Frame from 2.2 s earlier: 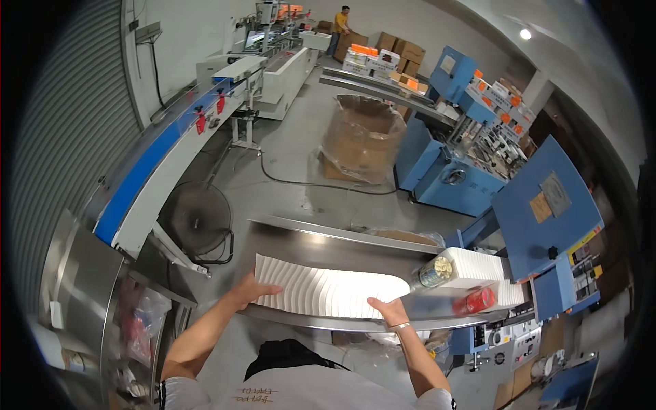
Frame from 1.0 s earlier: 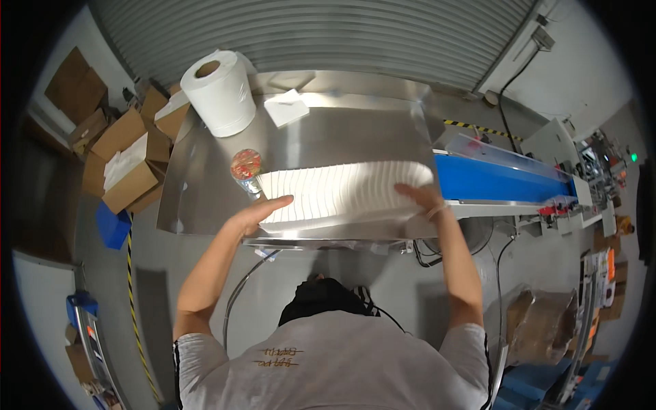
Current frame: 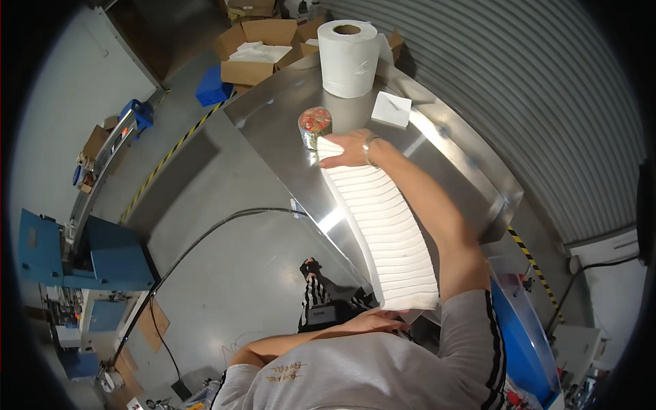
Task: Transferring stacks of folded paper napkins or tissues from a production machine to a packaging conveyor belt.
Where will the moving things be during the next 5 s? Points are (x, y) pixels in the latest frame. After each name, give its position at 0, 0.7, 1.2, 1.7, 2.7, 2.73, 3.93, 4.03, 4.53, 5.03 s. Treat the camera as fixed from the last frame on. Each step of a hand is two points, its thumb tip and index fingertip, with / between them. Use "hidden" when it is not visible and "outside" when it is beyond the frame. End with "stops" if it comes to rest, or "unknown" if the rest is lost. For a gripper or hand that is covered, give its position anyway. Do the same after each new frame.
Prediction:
long row of folded white napkins: (381, 225) (378, 195) stops
small white napkin stack: hidden hidden hidden (469, 287) (527, 344) (527, 344) (527, 344) (527, 344) hidden hidden
small white napkin stack: hidden hidden hidden hidden (463, 282) (464, 284) (526, 345) stops
small white napkin stack: hidden hidden hidden hidden hidden hidden (444, 276) (458, 284) (510, 330) (510, 330)
left hand: (399, 323)/(409, 311) (412, 316)/(420, 298) (414, 277)/(430, 262) (414, 277)/(430, 270) (410, 271)/(425, 267) (412, 271)/(425, 266) (406, 260)/(419, 246) (403, 256)/(417, 245) (400, 260)/(417, 257) (404, 258)/(422, 251)
right hand: (324, 165)/(330, 137) (428, 285)/(439, 262) (427, 275)/(438, 253) (429, 280)/(440, 262) (423, 279)/(434, 259) (422, 279)/(433, 259) (436, 271)/(441, 259) (465, 281)/(462, 279) (423, 272)/(431, 252) (416, 262)/(430, 246)

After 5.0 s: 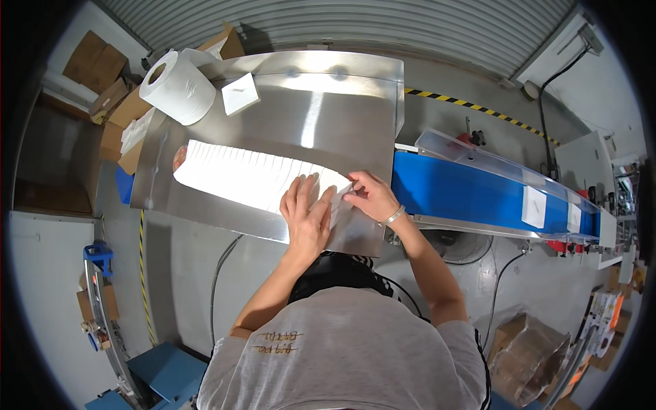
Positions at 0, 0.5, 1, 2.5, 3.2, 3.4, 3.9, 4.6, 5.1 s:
small white napkin stack: (342, 192) (340, 191) (350, 202) (581, 224) (581, 224) (581, 224) hidden hidden hidden
small white napkin stack: hidden hidden hidden (451, 192) (542, 218) (542, 218) (542, 218) (542, 218) hidden
small white napkin stack: hidden hidden hidden hidden (438, 182) (543, 218) stops
small white napkin stack: hidden hidden hidden hidden hidden (320, 190) (415, 183) (501, 212) (501, 212)
small white napkin stack: hidden hidden hidden hidden hidden hidden hidden (325, 193) (516, 207)
left hand: (324, 208)/(332, 191) (322, 208)/(332, 191) (328, 211)/(336, 195) (308, 201)/(313, 182) (295, 197)/(301, 181) (299, 198)/(307, 185) (292, 197)/(294, 179) (282, 190)/(282, 173) (285, 195)/(292, 180)
right hand: (347, 200)/(348, 177) (347, 199)/(349, 172) (354, 205)/(356, 188) (454, 179)/(474, 167) (445, 172)/(455, 174) (408, 183)/(417, 160) (430, 178)/(430, 176) (371, 173)/(373, 171) (349, 185)/(349, 160)

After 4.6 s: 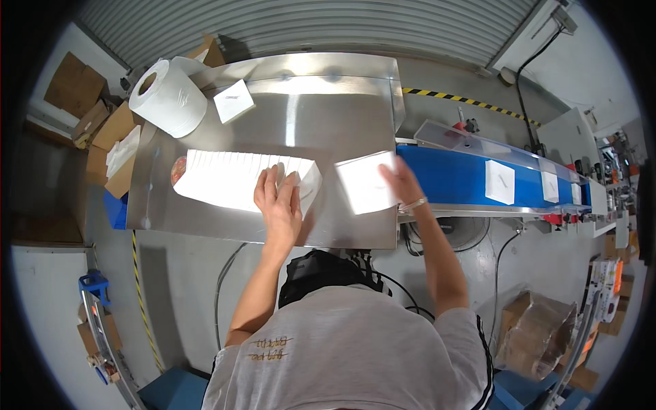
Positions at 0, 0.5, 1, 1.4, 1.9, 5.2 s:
small white napkin stack: (367, 182) (538, 178) (538, 178) (538, 178) (538, 178) hidden
small white napkin stack: hidden (311, 178) (417, 169) (474, 174) (474, 174) hidden
small white napkin stack: hidden hidden hidden (315, 186) (430, 173) hidden
left hand: (296, 191)/(295, 174) (299, 196)/(306, 181) (290, 192)/(294, 178) (296, 198)/(305, 180) (286, 190)/(289, 175) (251, 186)/(252, 168)
right hand: (378, 169)/(379, 167) (360, 182)/(357, 157) (431, 161)/(437, 166) (326, 191)/(319, 162) (434, 163)/(441, 164) (419, 160)/(412, 162)

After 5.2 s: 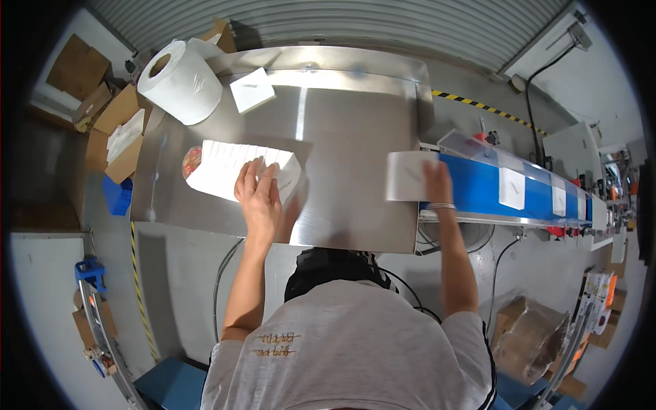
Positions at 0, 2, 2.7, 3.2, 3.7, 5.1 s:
small white napkin stack: (410, 176) (568, 201) hidden hidden hidden hidden
small white napkin stack: hidden (444, 174) (517, 206) (517, 206) (517, 206) hidden
small white napkin stack: hidden hidden (264, 187) (446, 176) (503, 193) (503, 193)
small white napkin stack: hidden hidden hidden hidden (226, 193) (547, 203)
left hand: (270, 186)/(272, 167) (251, 182)/(253, 167) (262, 180)/(260, 165) (247, 182)/(250, 168) (259, 178)/(257, 161) (229, 175)/(231, 161)
right hand: (436, 165)/(428, 166) (458, 172)/(471, 162) (293, 179)/(289, 157) (458, 169)/(476, 159) (283, 172)/(280, 151) (406, 161)/(413, 162)

